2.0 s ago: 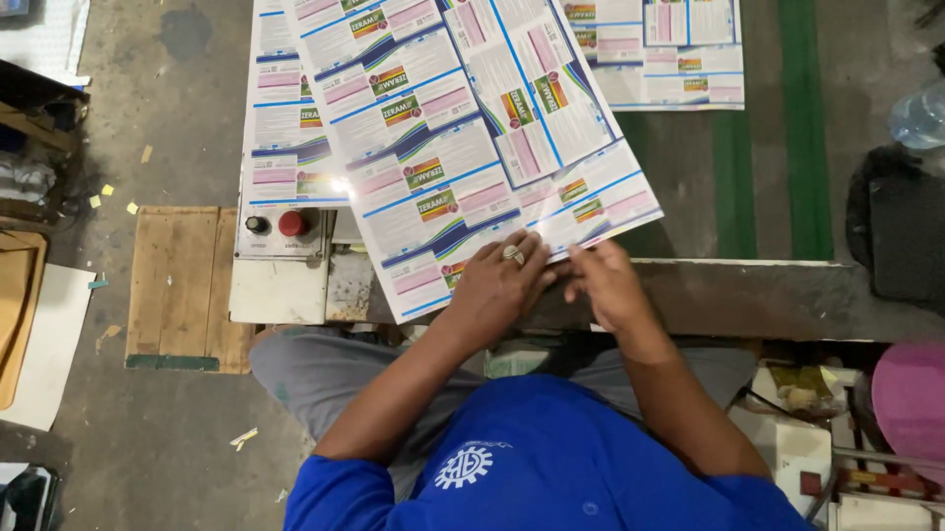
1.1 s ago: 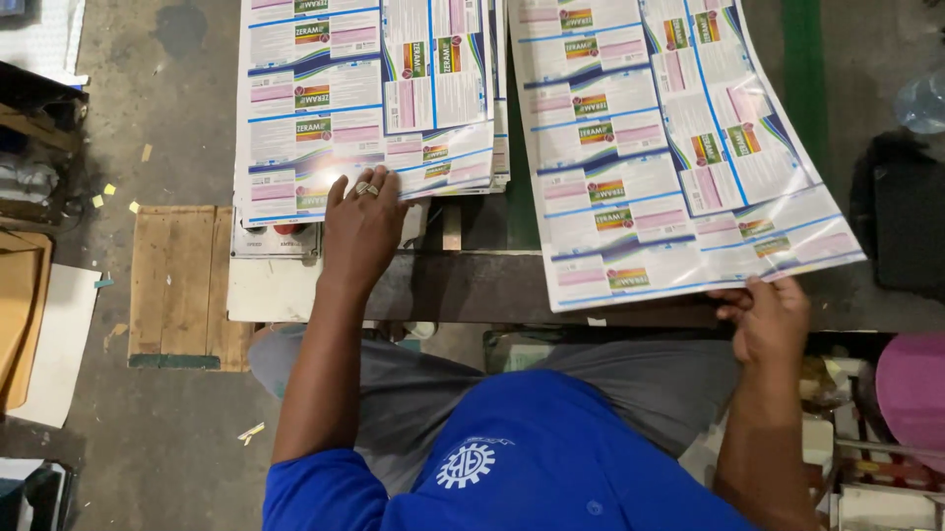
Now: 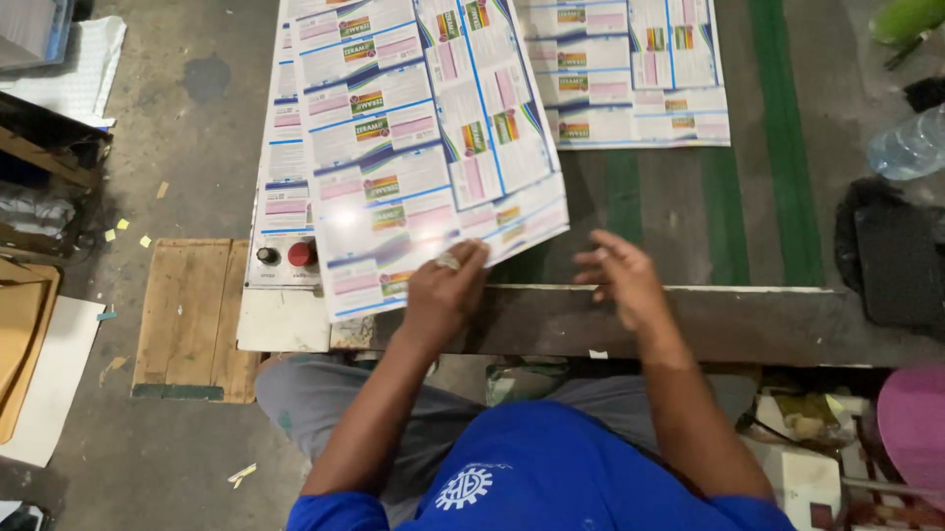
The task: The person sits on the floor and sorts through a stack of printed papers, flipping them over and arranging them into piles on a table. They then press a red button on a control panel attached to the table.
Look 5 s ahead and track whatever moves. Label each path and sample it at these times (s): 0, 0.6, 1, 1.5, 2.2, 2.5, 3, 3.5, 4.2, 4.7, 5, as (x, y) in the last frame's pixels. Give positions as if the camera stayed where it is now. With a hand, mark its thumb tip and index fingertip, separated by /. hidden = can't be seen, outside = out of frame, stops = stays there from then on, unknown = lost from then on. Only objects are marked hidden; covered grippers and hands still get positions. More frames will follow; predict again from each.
printed label sheet: (421, 140) (471, 159) (635, 167) (634, 116) (647, 45) (647, 45) hidden hidden hidden hidden hidden
printed label sheet: (283, 148) (283, 148) (283, 148) (390, 124) (448, 145) (508, 151) (661, 167) (629, 104) (648, 72) hidden hidden
printed label sheet: hidden hidden hidden hidden (313, 133) (313, 133) (387, 125) (391, 135) (475, 167) (628, 181) (660, 183)
printed label sheet: hidden hidden hidden hidden hidden hidden hidden hidden (310, 141) (310, 141) (391, 134)
left hand: (483, 269)/(484, 247) (549, 304)/(545, 268) (437, 229)/(399, 179) (411, 227)/(412, 211) (512, 279)/(517, 246) (507, 269)/(495, 234) (419, 239)/(401, 201) (403, 228)/(405, 220) (553, 300)/(551, 268) (446, 235)/(408, 180) (412, 224)/(411, 195)
right hand: (601, 253)/(594, 234) (580, 255)/(579, 244) (727, 277)/(728, 268) (702, 205)/(700, 194) (559, 283)/(549, 269) (625, 257)/(623, 250) (728, 295)/(723, 285) (683, 200)/(674, 195) (570, 273)/(566, 257) (731, 291)/(732, 280) (743, 298)/(743, 288)

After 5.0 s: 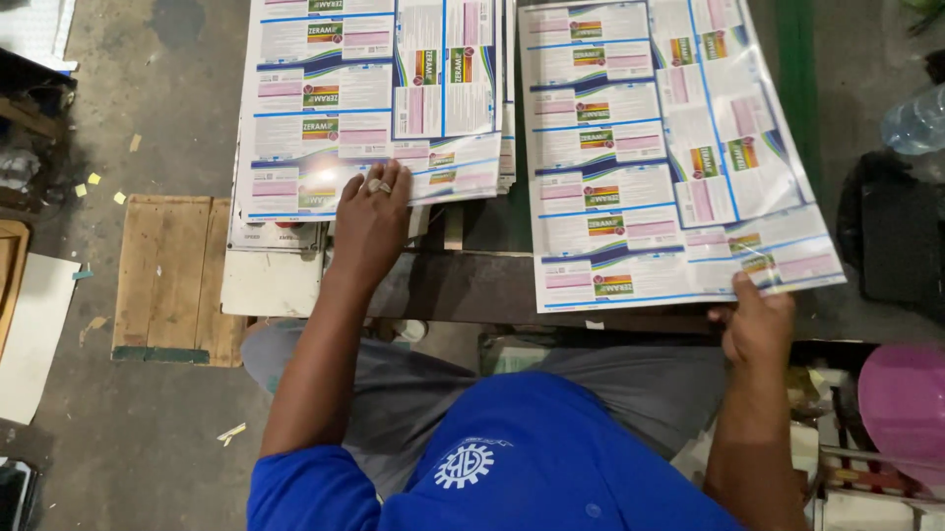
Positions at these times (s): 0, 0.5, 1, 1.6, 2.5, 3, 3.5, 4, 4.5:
printed label sheet: (664, 155) (637, 77) (665, 47) hidden hidden hidden hidden hidden hidden
printed label sheet: (376, 96) (379, 99) (464, 135) (660, 144) (656, 71) (656, 71) hidden hidden hidden
printed label sheet: hidden hidden (285, 100) (285, 100) (385, 96) (483, 137) (650, 161) (651, 154) (632, 82)
printed label sheet: hidden hidden hidden hidden hidden (293, 111) (293, 111) (380, 89) (396, 107)
left hand: (400, 196)/(400, 164) (395, 204)/(403, 183) (525, 269)/(532, 232) (432, 212)/(390, 157) (409, 201)/(409, 182) (556, 286)/(554, 249) (437, 217)/(393, 157) (396, 182)/(399, 175) (423, 221)/(427, 199)
right hand: (740, 275)/(740, 265) (690, 172)/(684, 168) (550, 266)/(542, 246) (736, 268)/(741, 253) (695, 225)/(697, 211) (606, 242)/(599, 227) (763, 272)/(762, 260) (730, 275)/(728, 265) (696, 227)/(701, 211)

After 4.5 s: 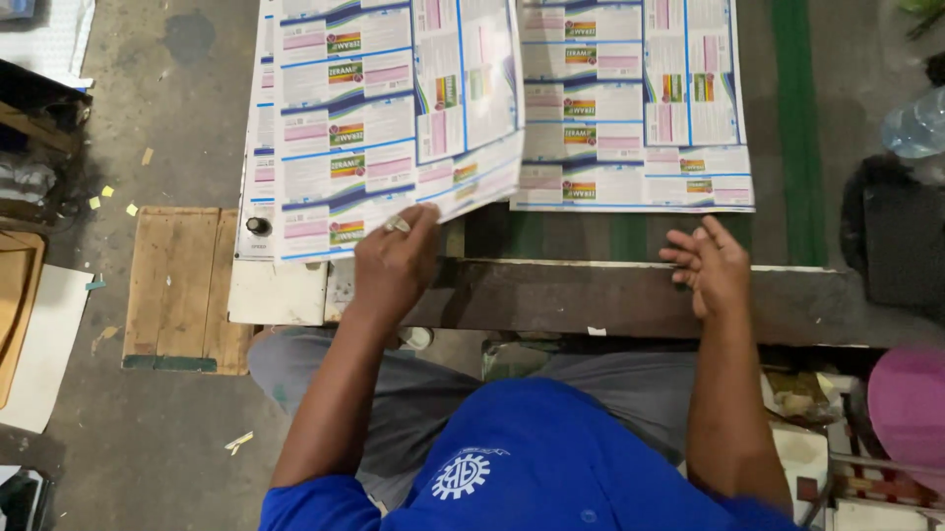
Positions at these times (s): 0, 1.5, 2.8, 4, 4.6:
printed label sheet: (399, 115) (664, 172) (673, 42) hidden hidden
printed label sheet: (263, 125) (378, 102) (499, 127) (628, 106) outside
printed label sheet: hidden hidden (304, 112) (370, 95) (401, 80)
left hand: (425, 226)/(429, 205) (407, 196)/(408, 172) (518, 267)/(511, 225) (425, 201)/(404, 175) (438, 212)/(448, 187)
right hand: (700, 233)/(706, 216) (749, 297)/(745, 286) (621, 236)/(612, 230) (719, 206)/(711, 198) (646, 223)/(642, 205)

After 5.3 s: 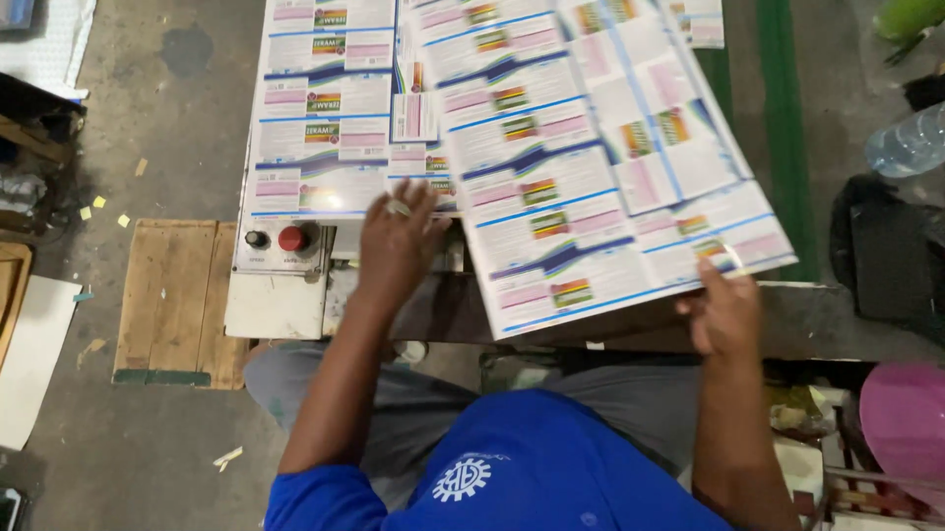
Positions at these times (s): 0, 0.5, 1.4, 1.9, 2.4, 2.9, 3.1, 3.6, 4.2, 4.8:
printed label sheet: (583, 148) (650, 159) (683, 22) (683, 22) hidden hidden hidden hidden hidden hidden
printed label sheet: (347, 100) (347, 100) (437, 100) (554, 150) (666, 169) (640, 98) (634, 71) (660, 48) hidden hidden
printed label sheet: hidden hidden (283, 135) (283, 135) (385, 100) (392, 102) (390, 96) (474, 129) (660, 153) (640, 110)
printed label sheet: hidden hidden hidden hidden hidden hidden hidden (304, 127) (304, 127) (388, 108)
left hand: (442, 225)/(433, 194) (420, 220)/(403, 187) (466, 240)/(484, 211) (490, 249)/(488, 216) (429, 222)/(411, 184) (419, 213)/(416, 196) (398, 203)/(405, 185) (523, 271)/(535, 237) (443, 238)/(405, 173) (409, 204)/(410, 197)
right hand: (704, 261)/(704, 246) (728, 275)/(725, 267) (610, 247)/(604, 230) (679, 252)/(678, 241) (758, 290)/(757, 278) (696, 175)/(685, 169) (694, 169)/(684, 162) (563, 264)/(551, 253) (746, 274)/(747, 263) (698, 201)/(695, 192)

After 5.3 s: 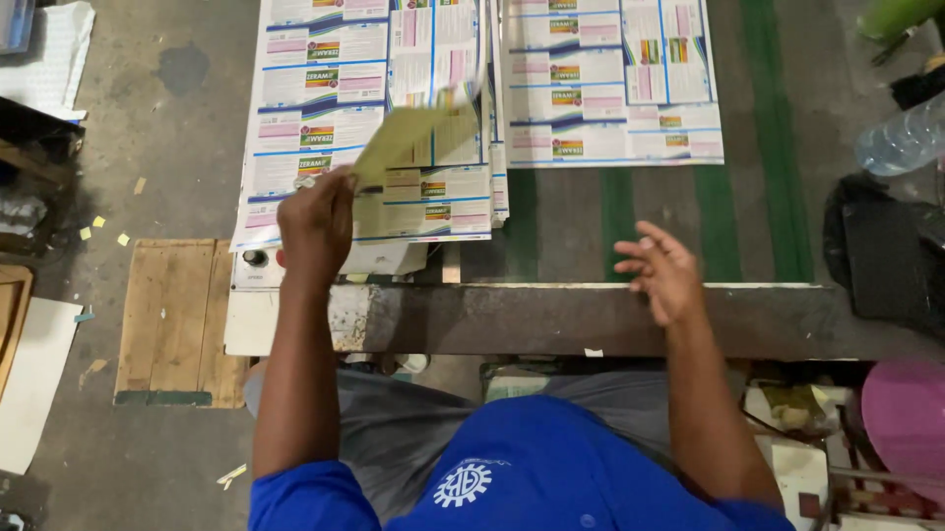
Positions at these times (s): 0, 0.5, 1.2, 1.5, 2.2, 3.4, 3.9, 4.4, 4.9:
printed label sheet: (369, 96) (466, 136) (627, 157) (620, 114) (630, 75) hidden hidden hidden hidden
printed label sheet: (436, 204) (436, 204) (374, 117) (376, 121) (422, 134) (650, 152) (621, 68) (642, 49) hidden
printed label sheet: hidden hidden hidden hidden (278, 147) (366, 124) (370, 100) (475, 155) (649, 166)
left hand: (349, 180)/(353, 174) (520, 284)/(511, 251) (390, 218)/(391, 212) (393, 223)/(394, 213) (472, 251)/(473, 231) (396, 223)/(388, 203) (376, 209)/(378, 200) (536, 292)/(540, 268) (428, 236)/(402, 189)
right hand: (647, 242)/(642, 226) (594, 245)/(588, 234) (716, 275)/(715, 263) (698, 202)/(694, 195) (605, 256)/(605, 232) (730, 271)/(735, 258) (689, 164)/(682, 157) (565, 264)/(556, 251) (724, 280)/(724, 265)

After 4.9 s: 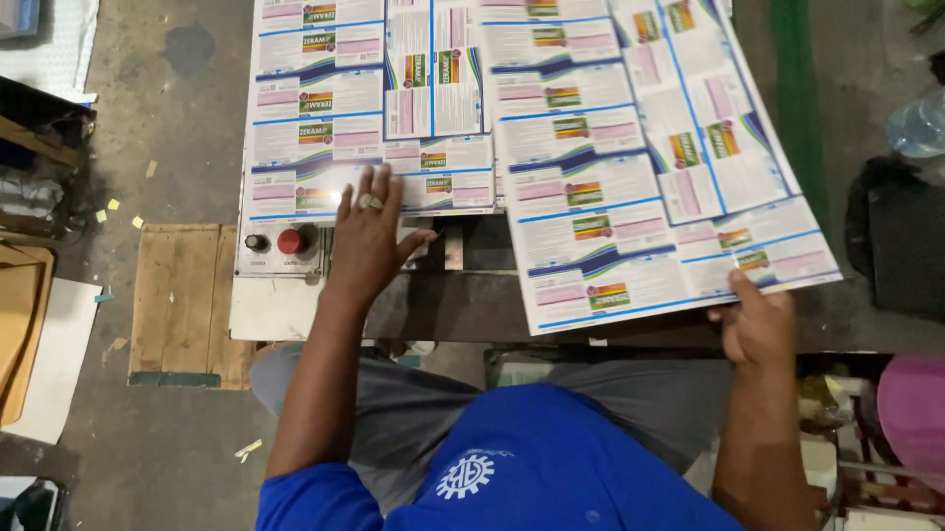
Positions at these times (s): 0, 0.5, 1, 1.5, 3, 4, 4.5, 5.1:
printed label sheet: (647, 155) (639, 125) (649, 40) (649, 40) hidden hidden hidden hidden
printed label sheet: (372, 96) (372, 100) (384, 99) (477, 131) (629, 50) (629, 50) hidden hidden
printed label sheet: hidden hidden hidden (296, 127) (382, 89) (609, 141) (656, 141) (634, 39)
printed label sheet: hidden hidden hidden hidden hidden (366, 96) (383, 97) (396, 87)
left hand: (429, 228)/(401, 181) (394, 203)/(394, 192) (410, 217)/(413, 199) (536, 276)/(533, 245) (393, 211)/(397, 195) (457, 237)/(443, 204) (421, 222)/(404, 182) (418, 223)/(426, 199)
right hand: (734, 272)/(735, 257) (701, 234)/(701, 225) (670, 221)/(670, 203) (610, 241)/(601, 236) (689, 207)/(689, 190) (687, 270)/(686, 259) (716, 258)/(711, 251) (659, 208)/(657, 192)

